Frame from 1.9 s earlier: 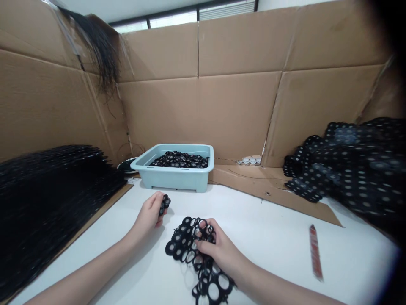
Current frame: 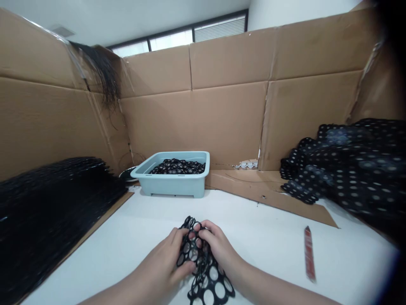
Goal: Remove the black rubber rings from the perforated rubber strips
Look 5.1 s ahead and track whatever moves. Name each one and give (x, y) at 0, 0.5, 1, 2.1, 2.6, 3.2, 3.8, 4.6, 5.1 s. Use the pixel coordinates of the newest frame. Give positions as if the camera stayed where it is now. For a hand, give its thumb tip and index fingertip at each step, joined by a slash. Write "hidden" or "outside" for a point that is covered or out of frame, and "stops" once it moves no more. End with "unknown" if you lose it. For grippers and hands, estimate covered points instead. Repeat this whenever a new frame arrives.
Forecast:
black perforated rubber strip: (204, 268) (197, 272) (193, 275) (191, 275) (193, 270) (198, 264) (200, 259) (200, 256) (199, 254)
left hand: (192, 263)/(195, 237) (183, 246)/(183, 232) (183, 249)/(185, 242) (174, 237)/(182, 228) (168, 234)/(172, 216) (167, 229)/(171, 212) (176, 228)/(184, 221) (176, 236)/(179, 226) (176, 234)/(177, 225)
right hand: (198, 232)/(197, 233) (188, 244)/(187, 240) (188, 250)/(185, 247) (190, 235)/(188, 245) (191, 241)/(189, 233) (192, 233)/(192, 230) (198, 221)/(200, 233) (197, 225)/(202, 222) (200, 222)/(203, 222)

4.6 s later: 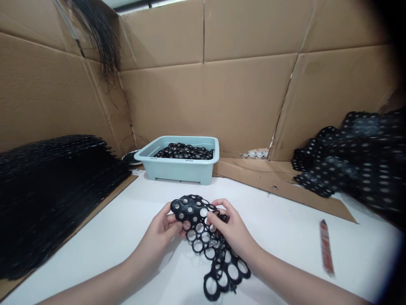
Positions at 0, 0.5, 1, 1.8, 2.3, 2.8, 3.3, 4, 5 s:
black perforated rubber strip: (212, 244) (211, 242) (213, 244) (212, 251) (212, 251) (211, 258) (201, 268) (212, 273) (213, 267)
left hand: (186, 222)/(188, 212) (185, 220)/(187, 210) (185, 221)/(186, 213) (188, 222)/(188, 217) (186, 221)/(187, 212) (180, 220)/(179, 202) (160, 197)/(162, 209) (196, 241)/(196, 248) (162, 194)/(166, 205)
right hand: (208, 212)/(212, 208) (212, 209)/(213, 209) (208, 213)/(211, 217) (201, 226)/(203, 227) (201, 225)/(203, 227) (202, 224)/(197, 230) (194, 246)/(197, 244) (195, 236)/(199, 234) (200, 232)/(202, 243)

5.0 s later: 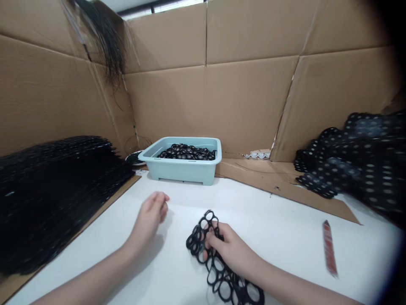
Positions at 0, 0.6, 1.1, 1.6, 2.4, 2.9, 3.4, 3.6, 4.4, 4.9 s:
black perforated rubber strip: (217, 264) (210, 266) (221, 262) (220, 266) (217, 269) (219, 263) (218, 267) (218, 266) (215, 271) (213, 275)
handful of black rubber rings: hidden hidden hidden hidden hidden (180, 224) (176, 206) (177, 208) (183, 215) hidden
left hand: (167, 193)/(170, 204) (199, 235)/(193, 237) (173, 204)/(179, 205) (198, 239)/(201, 235) (196, 234)/(202, 239) (184, 212)/(187, 214) (175, 200)/(179, 204) (185, 218)/(185, 231) (181, 208)/(185, 207) (186, 228)/(197, 217)
right hand: (204, 230)/(206, 241) (203, 237)/(196, 234) (203, 228)/(205, 229) (201, 235)/(205, 235) (199, 235)/(202, 240) (199, 229)/(203, 236) (200, 229)/(202, 235) (203, 225)/(204, 233) (202, 229)/(202, 240) (199, 235)/(197, 243)

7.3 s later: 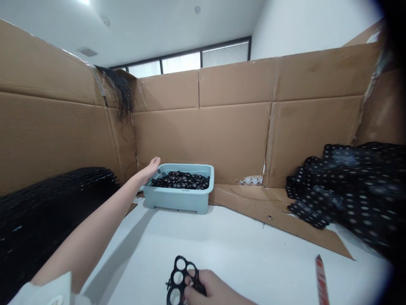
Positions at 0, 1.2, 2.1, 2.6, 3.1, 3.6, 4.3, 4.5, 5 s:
black perforated rubber strip: (184, 283) (139, 261) (116, 268) (148, 264) (155, 227) (143, 238) (99, 232) (63, 222) (40, 219)
left hand: (161, 158)/(161, 161) (100, 223)/(88, 232) unknown
right hand: (186, 286)/(185, 289) outside/(179, 271) outside/(173, 276) outside/(168, 283) (190, 276)/(197, 260) (207, 244)/(212, 242) (181, 230)/(172, 217) (155, 216)/(151, 197) (136, 194)/(132, 179)

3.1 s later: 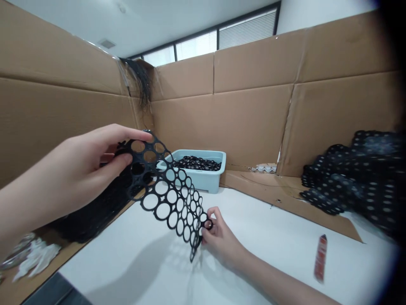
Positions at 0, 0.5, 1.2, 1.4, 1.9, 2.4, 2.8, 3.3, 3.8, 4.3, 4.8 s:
black perforated rubber strip: (174, 193) (166, 196) (138, 186) (114, 177) (97, 178) (72, 163) (64, 174) (75, 170) hidden hidden hidden
right hand: (201, 228)/(207, 220) (215, 209)/(220, 209) (195, 189)/(188, 179) (175, 179)/(172, 166) (159, 168)/(155, 157) (126, 144)/(124, 136) (112, 150)/(113, 146) (111, 151)/(117, 147) (185, 150)/(190, 144) (361, 158)/(400, 143) outside

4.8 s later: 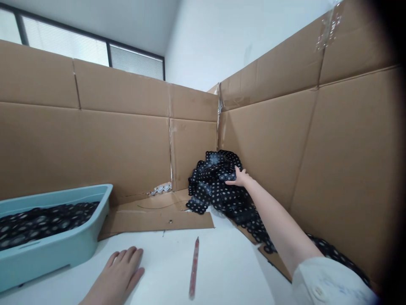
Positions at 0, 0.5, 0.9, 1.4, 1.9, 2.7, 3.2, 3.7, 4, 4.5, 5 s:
small black six-hole rubber piece: hidden hidden hidden (177, 202) (177, 202) (177, 202) (175, 206) (133, 242) outside outside outside
left hand: (141, 265)/(143, 254) (141, 262)/(143, 250) (142, 262)/(143, 250) (141, 262)/(144, 251) (141, 262)/(144, 252) (140, 263)/(143, 254) (139, 265)/(143, 256) (123, 271)/(124, 252) outside outside outside
right hand: (226, 183)/(237, 166) (227, 172)/(229, 170) (222, 177)/(224, 166) (206, 175)/(219, 160) (212, 179)/(217, 166) (179, 197)/(181, 189) (173, 207)/(175, 205) (139, 245)/(144, 239) outside (175, 278)/(180, 274) (200, 257)/(200, 267)

